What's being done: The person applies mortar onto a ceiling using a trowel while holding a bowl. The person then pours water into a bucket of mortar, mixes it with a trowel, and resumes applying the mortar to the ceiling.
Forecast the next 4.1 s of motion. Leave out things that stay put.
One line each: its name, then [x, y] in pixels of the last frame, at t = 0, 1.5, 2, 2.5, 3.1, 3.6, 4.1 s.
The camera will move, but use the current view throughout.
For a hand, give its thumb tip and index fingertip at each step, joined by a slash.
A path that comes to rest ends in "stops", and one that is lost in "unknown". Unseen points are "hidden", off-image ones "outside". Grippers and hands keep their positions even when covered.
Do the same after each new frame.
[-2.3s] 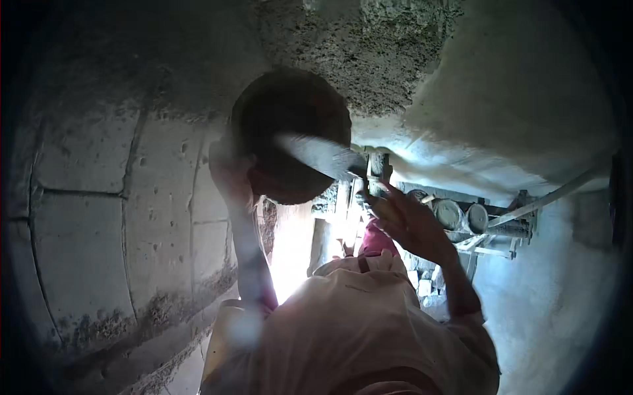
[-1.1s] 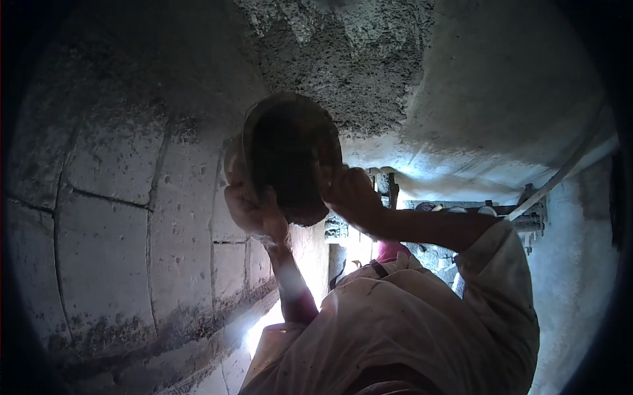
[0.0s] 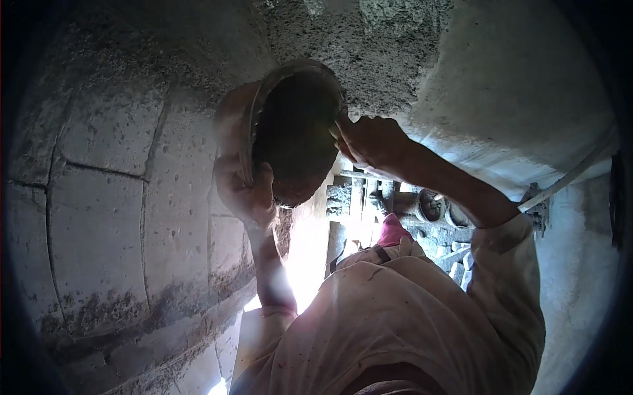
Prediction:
pointed steel trowel with wooden handle: [336, 128] hidden hidden [353, 184] [412, 315] [382, 321] [349, 317]
small orange mortar-stained bucket: [282, 135] [310, 167] [298, 182] [301, 222] [353, 182] [426, 235] [429, 286]
left hand: [265, 165]/[243, 164] [272, 179]/[262, 177] [260, 192]/[262, 193] [274, 240]/[269, 241] [357, 191]/[350, 179] [431, 230]/[426, 225] [439, 281]/[434, 273]

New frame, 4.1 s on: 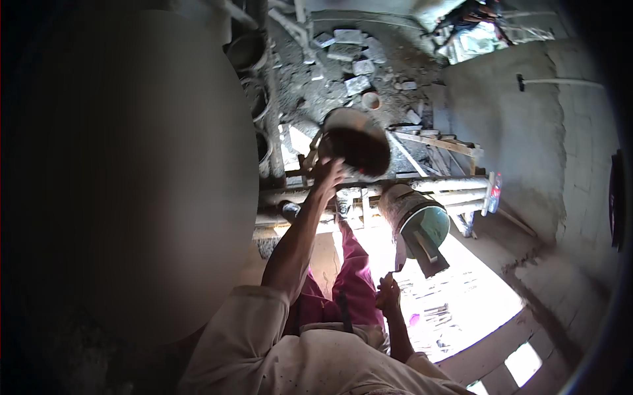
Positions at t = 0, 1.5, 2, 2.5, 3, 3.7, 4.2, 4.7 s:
pointed steel trowel with wooden handle: [398, 265] [324, 238] [323, 238] [308, 218] [255, 159] [242, 188] [327, 218] [313, 228]
small orange mortar-stained bucket: [353, 144] [337, 84] stops
square mortar scoop with wooden handle: hidden [248, 141] [243, 136] [260, 146] [254, 141] [240, 153] [331, 113] hidden
left hand: [340, 159]/[329, 159] [240, 143]/[236, 139] [226, 155]/[225, 148] [242, 169]/[235, 167] [231, 166]/[224, 164] [232, 172]/[225, 172] [306, 124]/[291, 127] [259, 168]/[245, 168]
right hand: [379, 280]/[380, 276] [312, 253]/[316, 246] [315, 253]/[315, 248] [311, 239]/[316, 222] [250, 184]/[249, 177] [259, 197]/[262, 196] [319, 234]/[317, 237] [309, 243]/[311, 245]

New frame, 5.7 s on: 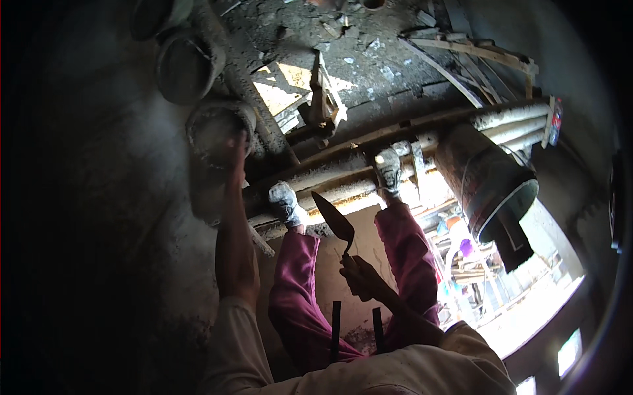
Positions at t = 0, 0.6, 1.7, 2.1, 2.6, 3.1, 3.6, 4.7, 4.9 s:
pointed steel trowel with wooden handle: [343, 232] [435, 284] [418, 205] [418, 197] [414, 209] stops
dark bucket of mortar: [221, 133] [353, 196] [405, 194] [403, 186] [397, 181] stops
clear plastic cup: hidden hidden [477, 196] [477, 196] [481, 210] [485, 226] [489, 243] [503, 228] hidden
left hand: [237, 139]/[232, 138] [324, 190]/[316, 199] [398, 175]/[376, 164] [395, 156]/[382, 149] [398, 150]/[387, 141] [396, 152]/[387, 146] [452, 206]/[448, 205] [424, 176]/[427, 161] [412, 154]/[401, 148]
right hand: [341, 269]/[339, 268] [397, 313]/[418, 298] [403, 225]/[406, 220] [406, 221]/[409, 211] [488, 210]/[492, 200] [480, 193]/[478, 183] [489, 255]/[502, 241] [493, 228]/[508, 226] [421, 226]/[441, 213]

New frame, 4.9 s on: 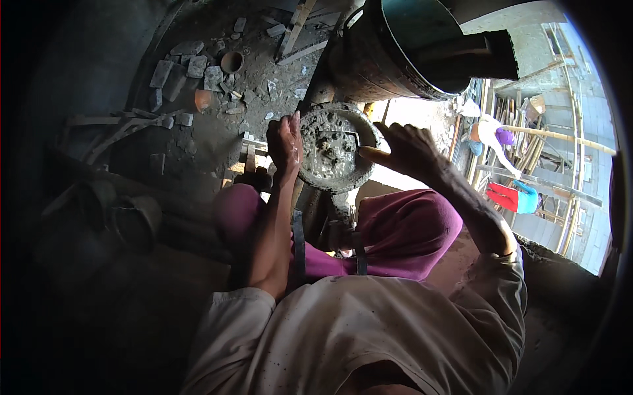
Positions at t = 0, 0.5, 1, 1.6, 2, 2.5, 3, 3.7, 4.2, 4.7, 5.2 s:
pointed steel trowel with wooden handle: [360, 148] [348, 123] [349, 155] [358, 147] [355, 160] [334, 177] [366, 139] [325, 121] [363, 137] [342, 177] [345, 159]
left hand: [300, 114]/[295, 122] [289, 113]/[295, 118] [286, 113]/[294, 125] [284, 113]/[291, 124] [279, 115]/[282, 126] [281, 115]/[291, 125] [281, 114]/[289, 128] [290, 111]/[297, 123] [279, 114]/[288, 130] [285, 117]/[295, 132] [285, 114]/[295, 128]
right hand: [380, 155]/[382, 121] [365, 146]/[365, 138] [371, 191]/[365, 170] [388, 174]/[385, 164] [350, 178]/[353, 177] [345, 172]/[333, 174] [389, 169]/[386, 154] [358, 149]/[358, 145] [388, 165]/[383, 151] [336, 190]/[341, 190] [369, 167]/[357, 169]

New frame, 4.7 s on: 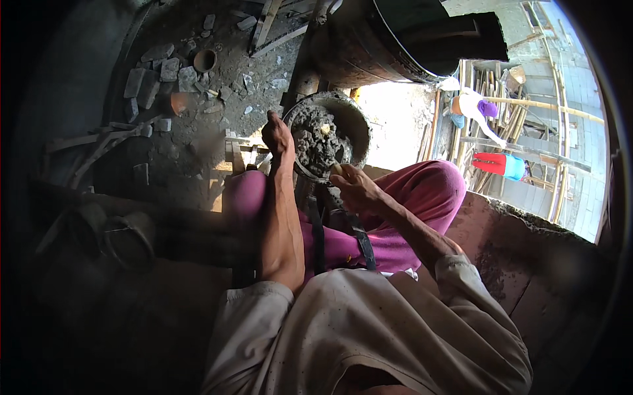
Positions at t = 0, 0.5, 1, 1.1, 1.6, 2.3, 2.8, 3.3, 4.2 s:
pointed steel trowel with wooden handle: [336, 166] [340, 148] [355, 143] [344, 152] [361, 117] [356, 151] [321, 144] [343, 143] [362, 112]
right hand: [333, 180]/[338, 179] [366, 153]/[354, 158] [354, 168]/[356, 155] [345, 178]/[348, 167] [358, 140]/[350, 124] [355, 173]/[360, 171] [345, 146]/[340, 149] [353, 170]/[349, 158] [387, 135]/[377, 117]

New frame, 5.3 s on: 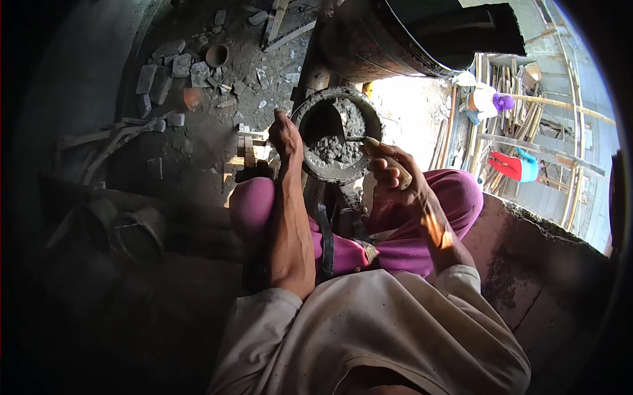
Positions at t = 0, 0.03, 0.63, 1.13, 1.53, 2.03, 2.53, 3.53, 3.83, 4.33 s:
pointed steel trowel with wooden handle: [351, 138] [359, 144] [368, 152] [346, 164] [353, 138] [378, 137] [331, 150] [342, 153] [378, 139] [398, 150]
left hand: [274, 111]/[285, 121] [275, 110]/[285, 121] [281, 106]/[294, 123] [278, 105]/[288, 118] [278, 107]/[289, 120] [279, 107]/[288, 120] [283, 106]/[288, 119] [282, 107]/[293, 121] [276, 109]/[285, 121] [302, 80]/[292, 79]
right hand: [376, 153]/[370, 152] [380, 163]/[374, 160] [377, 172]/[372, 162] [349, 177]/[352, 178] [385, 150]/[368, 147] [394, 161]/[387, 150] [358, 161]/[352, 161] [377, 161]/[364, 160] [399, 175]/[395, 155] [465, 73]/[469, 56]

